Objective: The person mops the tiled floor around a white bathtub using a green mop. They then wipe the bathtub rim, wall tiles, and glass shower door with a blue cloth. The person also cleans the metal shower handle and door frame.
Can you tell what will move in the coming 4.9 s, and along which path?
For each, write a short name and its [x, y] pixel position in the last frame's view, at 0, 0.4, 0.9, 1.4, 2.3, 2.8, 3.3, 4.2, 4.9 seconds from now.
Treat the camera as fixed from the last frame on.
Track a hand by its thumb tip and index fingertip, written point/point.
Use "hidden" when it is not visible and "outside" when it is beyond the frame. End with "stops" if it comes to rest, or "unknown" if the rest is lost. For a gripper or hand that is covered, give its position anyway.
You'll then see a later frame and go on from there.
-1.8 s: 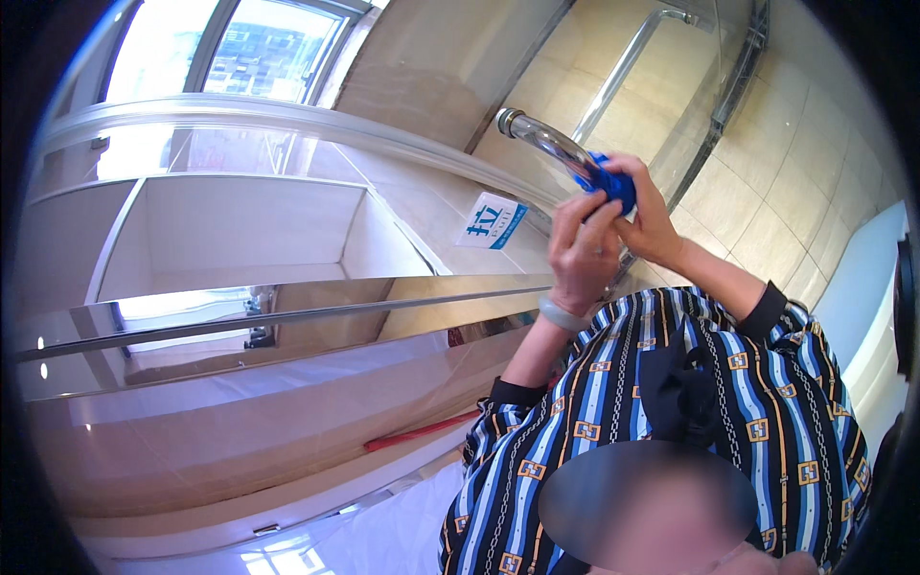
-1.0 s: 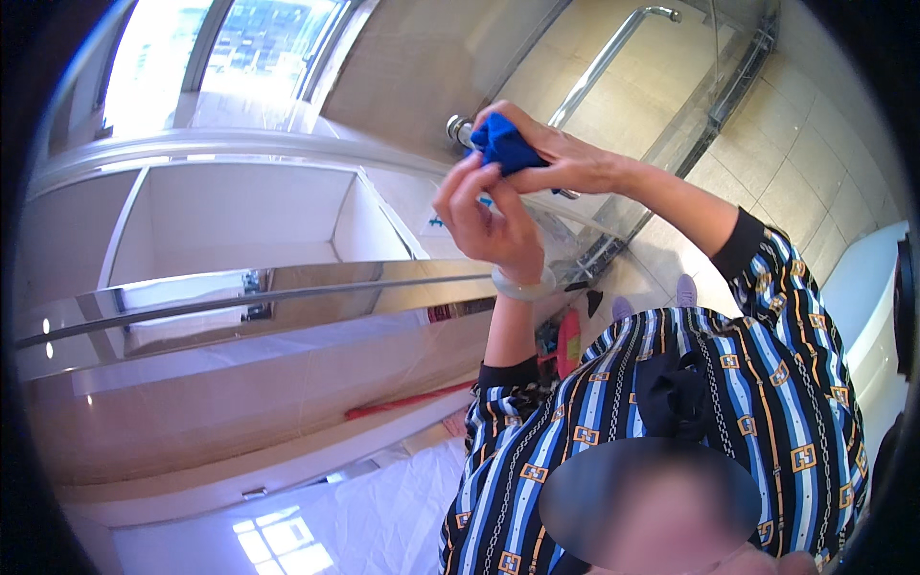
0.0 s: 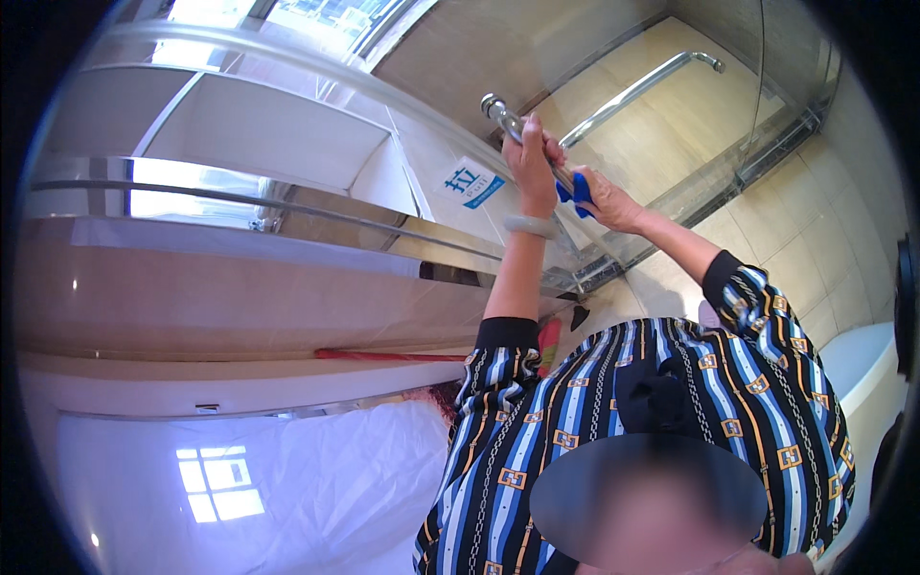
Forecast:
blue cloth: [578, 191] [560, 200] [543, 190] [551, 173] [664, 74] [492, 122] [554, 210] [539, 190] [553, 183]
glass shower door with chrome handle: [611, 101] [581, 109] [575, 108] [591, 103] [593, 107] [596, 105] [598, 102] [600, 100] [613, 101]
left hand: [526, 119]/[535, 139] [480, 154]/[497, 178] [478, 161]/[492, 180] [476, 160]/[491, 182] [498, 141]/[511, 159] [480, 161]/[506, 156] [493, 188]/[520, 170] [498, 170]/[514, 170] [524, 164]/[532, 179]
right hand: [576, 207]/[567, 175] [556, 209]/[536, 204] [570, 167]/[537, 173] [553, 173]/[531, 168] [666, 73]/[676, 60] [506, 127]/[489, 117] [547, 211]/[541, 184] [540, 179]/[538, 161] [558, 181]/[550, 163]

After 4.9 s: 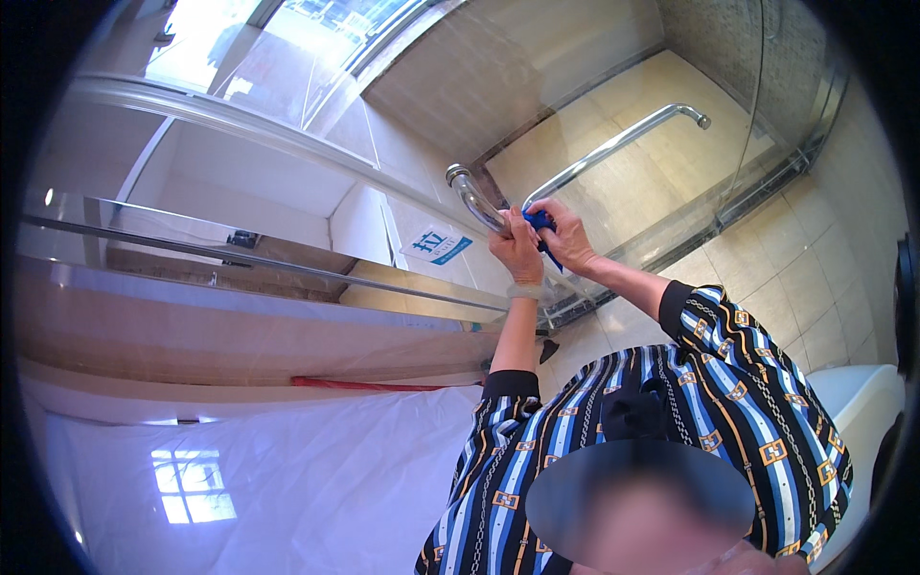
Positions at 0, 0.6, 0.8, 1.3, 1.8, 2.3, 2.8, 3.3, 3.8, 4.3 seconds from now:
blue cloth: [540, 224] [592, 170] [616, 161] [560, 180] [524, 126] [459, 178] [501, 156] [513, 184] [519, 206] [581, 242]
glass shower door with chrome handle: [597, 149] [591, 148] [589, 153] [569, 155] [575, 155] [575, 154] [595, 146] [582, 138] [585, 141] [589, 157]
left hand: [513, 208]/[520, 222] [505, 214]/[517, 232] [497, 219]/[506, 241] [470, 235]/[479, 251] [482, 219]/[494, 230] [523, 215]/[518, 208] [567, 223]/[551, 207] [568, 244]/[545, 223] [552, 256]/[535, 242] [562, 278]/[551, 282]
right hand: [544, 223]/[537, 205] [614, 154]/[630, 139] [625, 154]/[629, 134] [579, 167]/[572, 150] [532, 125]/[515, 104] [473, 193]/[449, 184] [494, 162]/[502, 151] [506, 196]/[517, 176] [495, 220]/[510, 207] [566, 259]/[572, 242]

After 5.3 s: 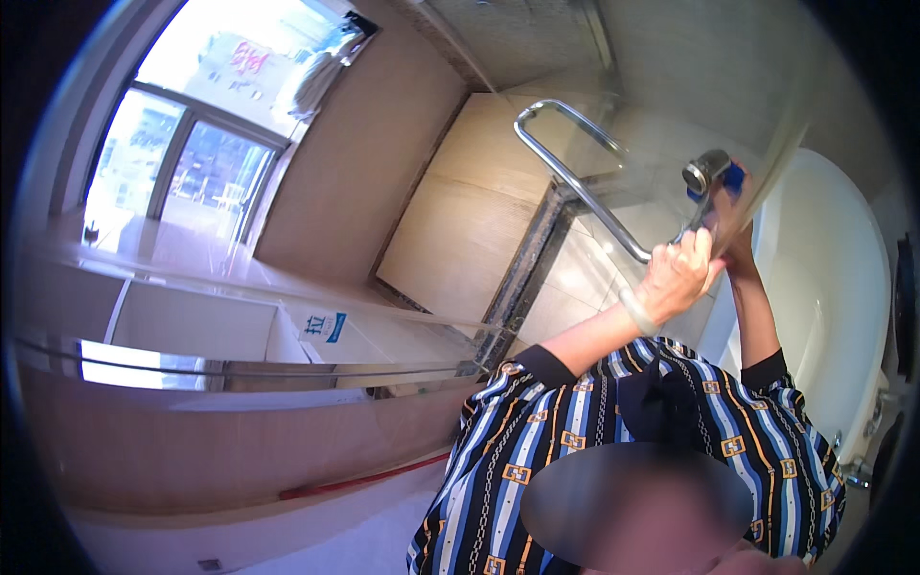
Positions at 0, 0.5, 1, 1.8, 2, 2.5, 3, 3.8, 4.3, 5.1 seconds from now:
blue cloth: [732, 178] [775, 193] [849, 241] [810, 277] [805, 275] [856, 283] [846, 270] [785, 307] [787, 341] [767, 318]
glass shower door with chrome handle: [604, 158] [663, 143] [717, 152] [744, 181] [731, 194] [725, 201] [719, 185] [721, 200] [733, 227] [747, 231]
left hand: [723, 268]/[699, 248] [749, 248]/[747, 216] [726, 252]/[692, 221] [760, 293]/[730, 260] [738, 297]/[710, 267] [733, 314]/[742, 292] [737, 328]/[739, 305] [755, 342]/[760, 331] [747, 344]/[749, 330] [738, 317]/[739, 308]
right hand: [713, 182]/[720, 164] [800, 199]/[795, 179] [822, 242]/[822, 209] [808, 296]/[816, 274] [792, 291]/[802, 269] [829, 295]/[844, 271] [823, 283]/[839, 265] [778, 322]/[796, 307] [787, 338]/[798, 341] [781, 312]/[780, 318]

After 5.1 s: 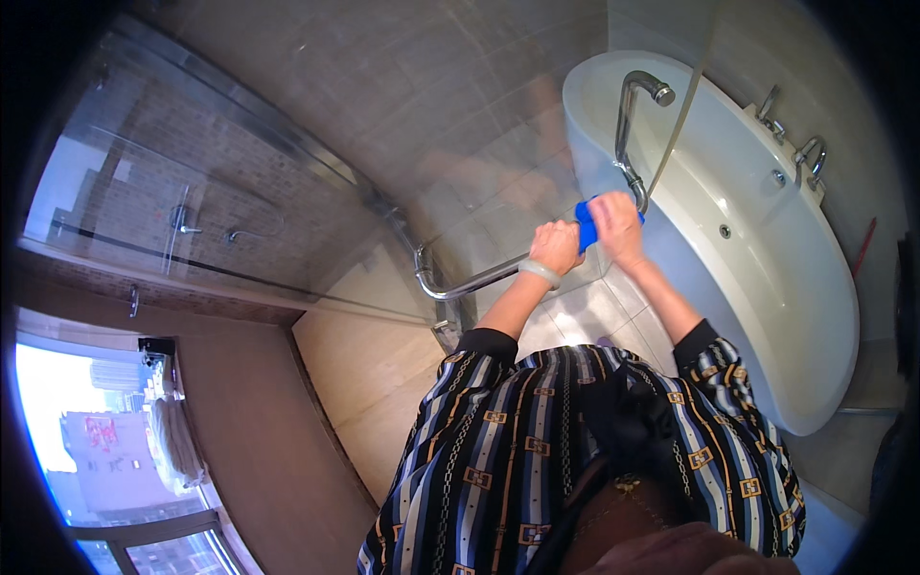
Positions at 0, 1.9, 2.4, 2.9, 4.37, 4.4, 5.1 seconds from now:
blue cloth: [589, 223] [604, 224] [602, 227] [598, 228] [636, 212] [635, 211] [616, 228]
glass shower door with chrome handle: [500, 194] [500, 210] [502, 192] [496, 201] [507, 198] [509, 198] [513, 208]
right hand: [591, 205]/[596, 206] [603, 230]/[604, 221] [596, 233]/[598, 223] [585, 238]/[587, 229] [635, 214]/[634, 199] [633, 215]/[633, 198] [560, 235]/[568, 234]

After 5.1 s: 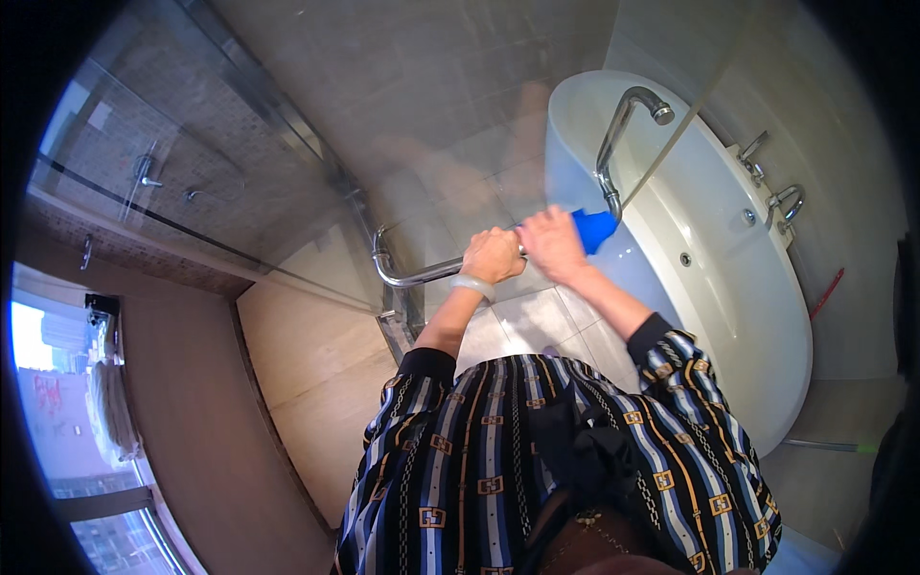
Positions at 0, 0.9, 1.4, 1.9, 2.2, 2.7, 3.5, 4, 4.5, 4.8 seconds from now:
blue cloth: [589, 230] [572, 234] [523, 249] [518, 252] [504, 255] [434, 261] [466, 256] [584, 216] [615, 212] [492, 254]
glass shower door with chrome handle: [482, 194] [475, 187] [480, 186] [481, 186] [461, 187] [456, 185] [490, 176] [483, 160] [489, 162] [495, 159]
left hand: [521, 256]/[510, 249] [478, 267]/[467, 262] [471, 266]/[466, 258] [415, 283]/[405, 261] [409, 286]/[407, 260] [397, 288]/[389, 269] [411, 272]/[408, 249] [466, 274]/[443, 269] [461, 270]/[435, 272] [459, 268]/[434, 273]
right hand: [528, 230]/[537, 229] [561, 243]/[541, 226] [510, 259]/[484, 244] [495, 263]/[477, 244] [493, 269]/[466, 249] [406, 275]/[403, 248] [424, 288]/[412, 262] [572, 229]/[592, 204] [606, 218]/[620, 204] [488, 257]/[511, 238]

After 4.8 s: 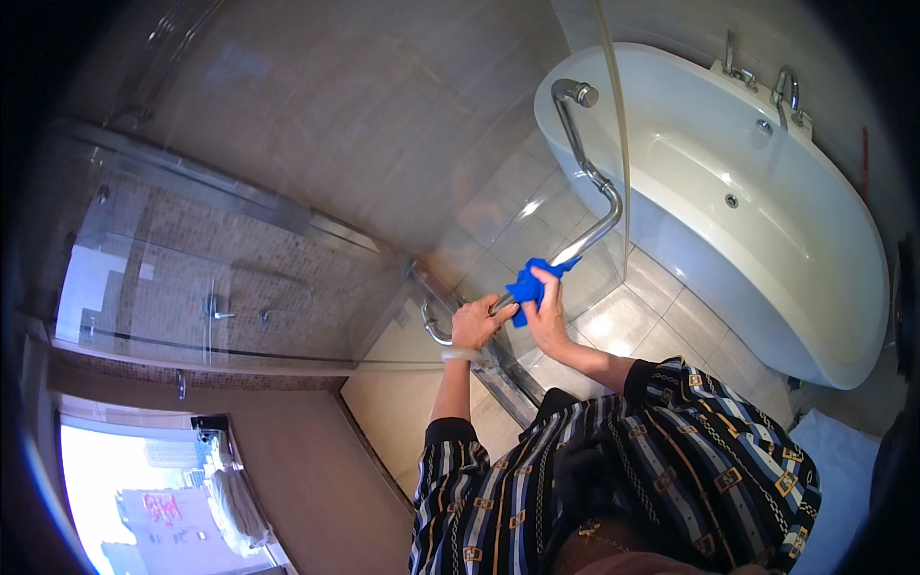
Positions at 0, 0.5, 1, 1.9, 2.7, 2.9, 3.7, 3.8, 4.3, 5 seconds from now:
blue cloth: [535, 283] [599, 219] [614, 209] [497, 303] [505, 286] [501, 291] [471, 251] [487, 262] [510, 261] [520, 264]
glass shower door with chrome handle: [486, 208] [483, 210] [494, 216] [497, 210] [555, 172] stops
left hand: [513, 306]/[495, 319] [518, 306]/[498, 317] [490, 325]/[477, 313] [481, 338]/[476, 321] [428, 275]/[387, 277] [438, 269]/[413, 265] [454, 253]/[445, 262] [454, 251]/[446, 260] [441, 266]/[434, 276] [441, 278]/[435, 285]
right hand: [532, 287]/[545, 262] [568, 230]/[578, 220] [598, 228]/[599, 208] [487, 315]/[482, 291] [509, 302]/[484, 297] [515, 299]/[495, 296] [489, 257]/[477, 233] [497, 269]/[487, 253] [516, 261]/[513, 247] [529, 265]/[531, 242]

